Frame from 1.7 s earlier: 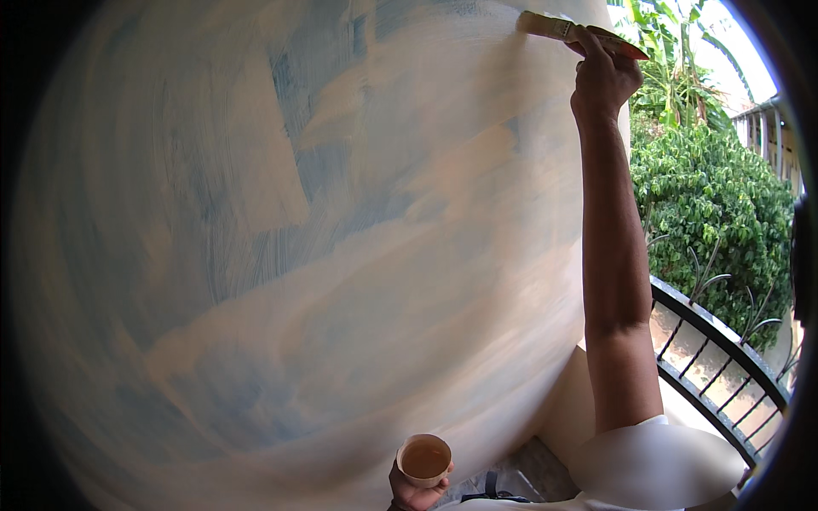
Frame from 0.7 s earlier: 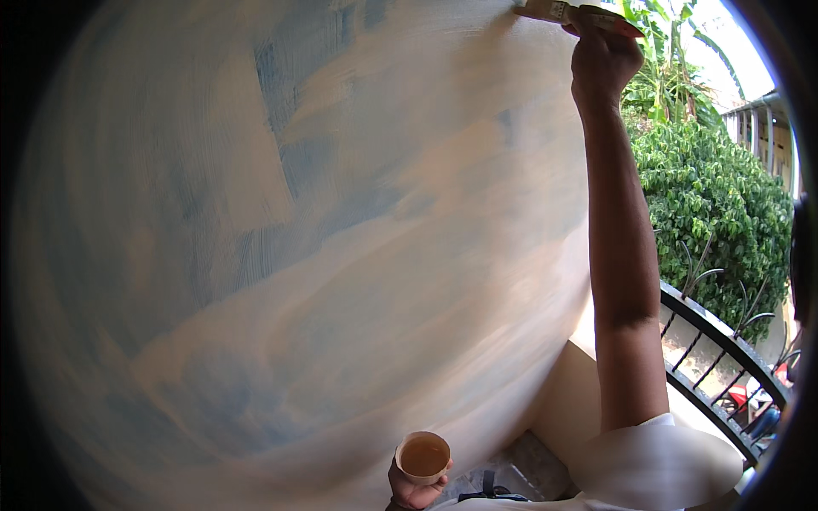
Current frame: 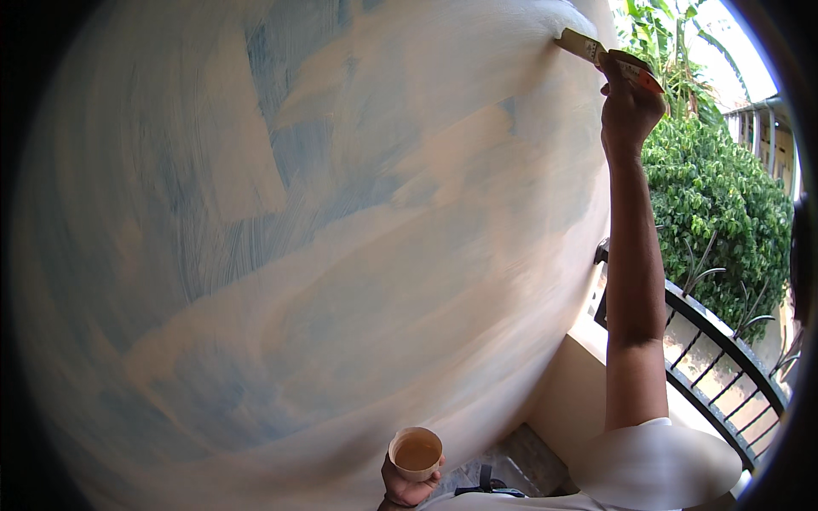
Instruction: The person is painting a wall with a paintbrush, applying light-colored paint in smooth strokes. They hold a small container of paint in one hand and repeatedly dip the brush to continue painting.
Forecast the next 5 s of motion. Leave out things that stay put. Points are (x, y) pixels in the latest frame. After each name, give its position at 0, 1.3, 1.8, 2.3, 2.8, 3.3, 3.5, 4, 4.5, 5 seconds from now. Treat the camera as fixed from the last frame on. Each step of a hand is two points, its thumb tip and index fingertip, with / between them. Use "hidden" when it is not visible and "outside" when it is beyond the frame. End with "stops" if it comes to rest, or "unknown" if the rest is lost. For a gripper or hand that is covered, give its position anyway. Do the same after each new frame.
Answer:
paintbrush with orange-tipped handle: (610, 60) (552, 192) (605, 174) (583, 185) (506, 306) (455, 378) (547, 208) (509, 245) (528, 157) (620, 74)
small cup of paint: (415, 454) (419, 453) (423, 451) (427, 449) (434, 447) (432, 448) (432, 447) (439, 438) (441, 439) (452, 430)
right hand: (589, 59)/(593, 54) (537, 204)/(545, 196) (594, 170)/(600, 166) (581, 190)/(587, 180) (503, 317)/(508, 308) (458, 380)/(460, 371) (543, 216)/(554, 201) (503, 253)/(510, 245) (518, 159)/(526, 153) (609, 73)/(612, 72)

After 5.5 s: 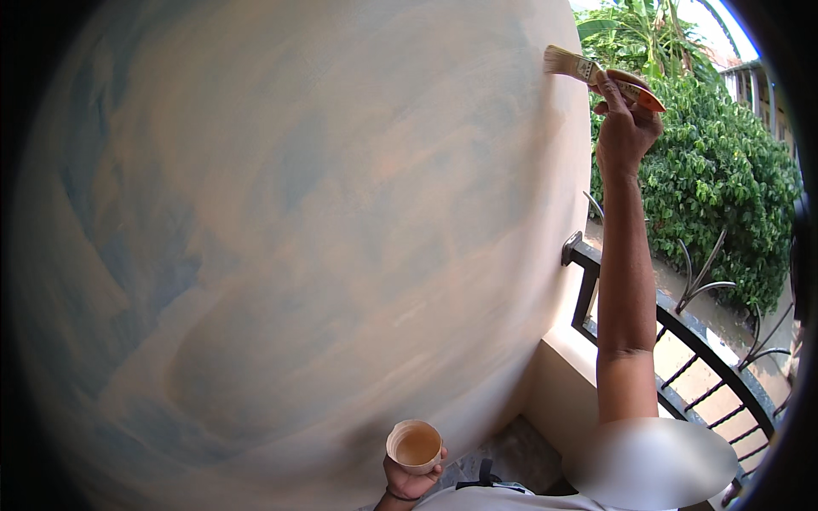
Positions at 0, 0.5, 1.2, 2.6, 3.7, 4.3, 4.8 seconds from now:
paintbrush with orange-tipped handle: (603, 79) (528, 166) (598, 198) outside (355, 340) (347, 359) (274, 232)
small cup of paint: (414, 446) (416, 442) (414, 451) (406, 448) (403, 446) (402, 450) (398, 453)
left hand: (390, 441)/(421, 433) (391, 437)/(423, 429) (389, 445)/(424, 437) (385, 448)/(416, 434) (383, 446)/(412, 431) (399, 453)/(416, 432) (409, 458)/(411, 435)
right hand: (601, 75)/(607, 69) (528, 169)/(536, 160) (593, 198)/(597, 194) outside (355, 329)/(353, 330) (357, 363)/(346, 366) (280, 239)/(265, 248)

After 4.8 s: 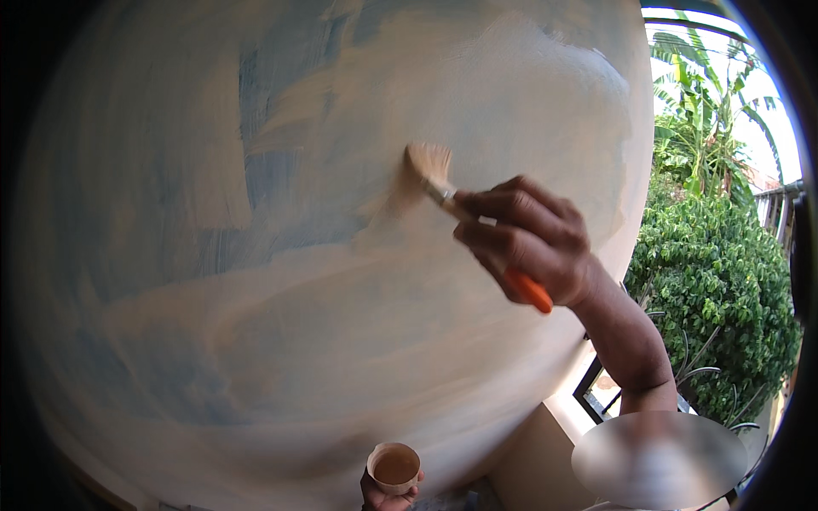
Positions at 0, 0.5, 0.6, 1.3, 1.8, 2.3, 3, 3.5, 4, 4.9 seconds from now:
paintbrush with orange-tipped handle: (473, 224) (567, 56) (421, 299) (466, 302) (609, 240) (647, 221) (574, 227) (421, 160) (314, 366) (326, 190)
small cup of paint: (394, 468) (400, 469) (393, 468) (393, 466) (394, 470) (401, 471) (381, 482) (349, 484) (342, 479) (345, 470)
left hand: (405, 475)/(411, 455) (380, 462)/(409, 456) (372, 459)/(401, 454) (369, 459)/(401, 453) (369, 462)/(404, 457) (375, 462)/(410, 456) (356, 471)/(386, 464) (322, 468)/(349, 469) (317, 463)/(344, 465) (326, 465)/(354, 457)
right hand: (467, 231)/(466, 231) (552, 59)/(552, 44) (434, 291)/(427, 287) (471, 311)/(474, 308) (603, 236)/(608, 233) (642, 220)/(646, 212) (561, 236)/(570, 224) (424, 163)/(427, 143) (322, 370)/(307, 374) (319, 198)/(313, 207)

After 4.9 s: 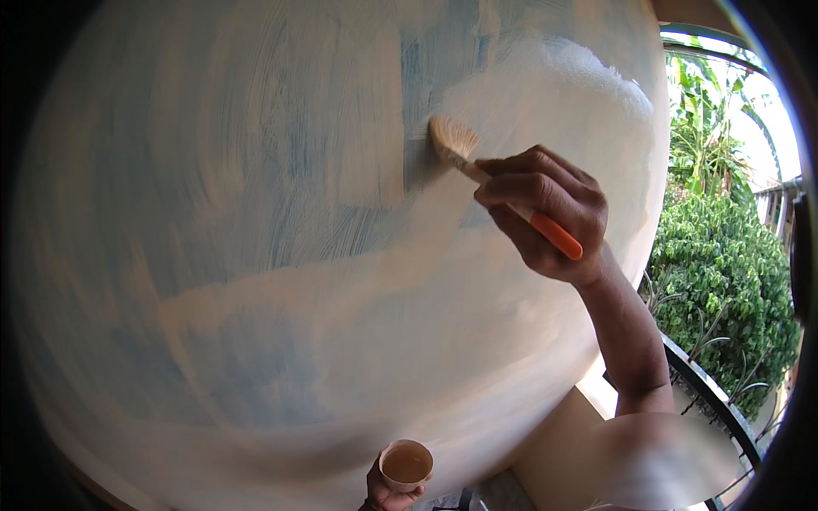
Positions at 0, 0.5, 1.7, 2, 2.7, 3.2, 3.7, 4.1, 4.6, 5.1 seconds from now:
paintbrush with orange-tipped handle: (496, 187) (605, 48) (612, 185) (495, 324) (441, 401) (687, 87) (589, 45) (653, 92) (603, 140) (470, 358)
left hand: (387, 462)/(412, 451) (384, 456)/(414, 451) (389, 462)/(422, 456) (386, 463)/(418, 458) (382, 455)/(414, 451) (407, 473)/(410, 453) (410, 462)/(425, 453) (421, 477)/(423, 459) (376, 466)/(407, 462) (377, 464)/(409, 459)
right hand: (480, 193)/(491, 200) (599, 49)/(598, 41) (609, 185)/(609, 179) (496, 328)/(495, 331) (442, 406)/(447, 403) (679, 78)/(685, 76) (589, 46)/(586, 39) (642, 85)/(645, 84) (605, 138)/(606, 134) (466, 357)/(473, 352)

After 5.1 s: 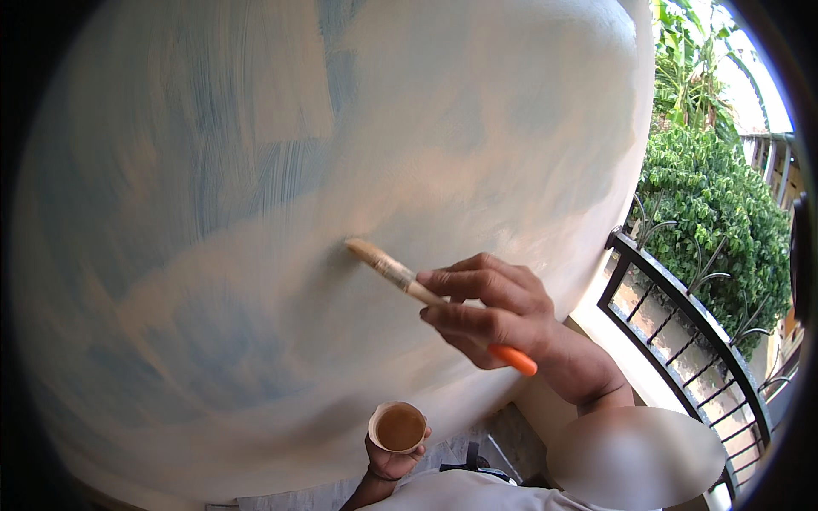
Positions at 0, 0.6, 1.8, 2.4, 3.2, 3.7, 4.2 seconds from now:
paintbrush with orange-tipped handle: (435, 301) (394, 347) (470, 335) (413, 385) (447, 412) (390, 424) (364, 433)
small cup of paint: (397, 428) (390, 435) (397, 440) (382, 448) (368, 469) (348, 476) (333, 471)
left hand: (371, 421)/(403, 411) (368, 426)/(400, 415) (381, 427)/(412, 421) (362, 436)/(392, 425) (337, 450)/(366, 444) (318, 464)/(342, 453) (302, 467)/(320, 455)
right hand: (432, 300)/(436, 294) (397, 342)/(397, 335) (464, 339)/(471, 334) (410, 391)/(410, 389) (464, 401)/(461, 401) (405, 405)/(401, 407) (379, 428)/(378, 426)

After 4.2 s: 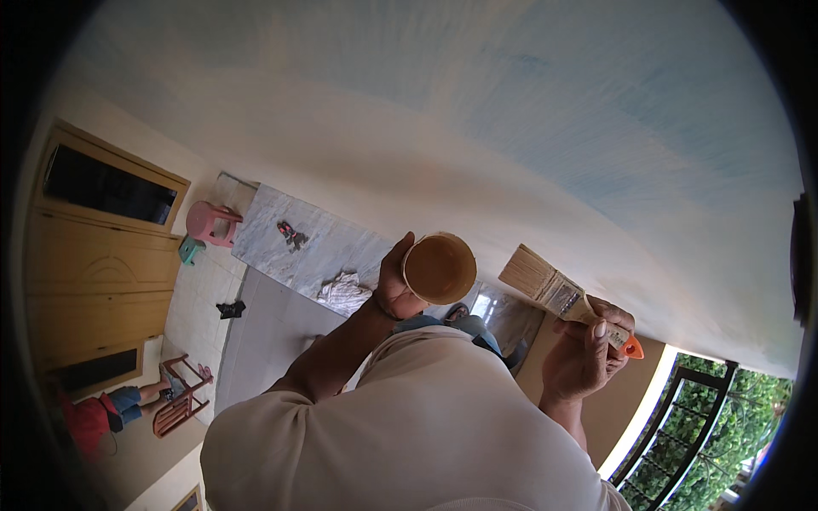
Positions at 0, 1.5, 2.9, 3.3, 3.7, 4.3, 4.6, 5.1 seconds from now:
paintbrush with orange-tipped handle: (573, 304) (497, 279) (509, 283) (501, 277) stops
small cup of paint: (438, 268) (390, 261) (408, 225) (402, 226) (401, 226) (396, 227) (397, 230) (411, 236)
left hand: (404, 234)/(444, 241) (375, 230)/(415, 234) (410, 190)/(437, 222) (401, 190)/(432, 222) (400, 193)/(432, 223) (394, 194)/(426, 227) (396, 197)/(429, 229) (408, 199)/(442, 227)
right hand: (601, 324)/(593, 315) (538, 283)/(531, 272) (541, 298)/(533, 288) (530, 293)/(525, 280) (526, 290)/(521, 281) stops

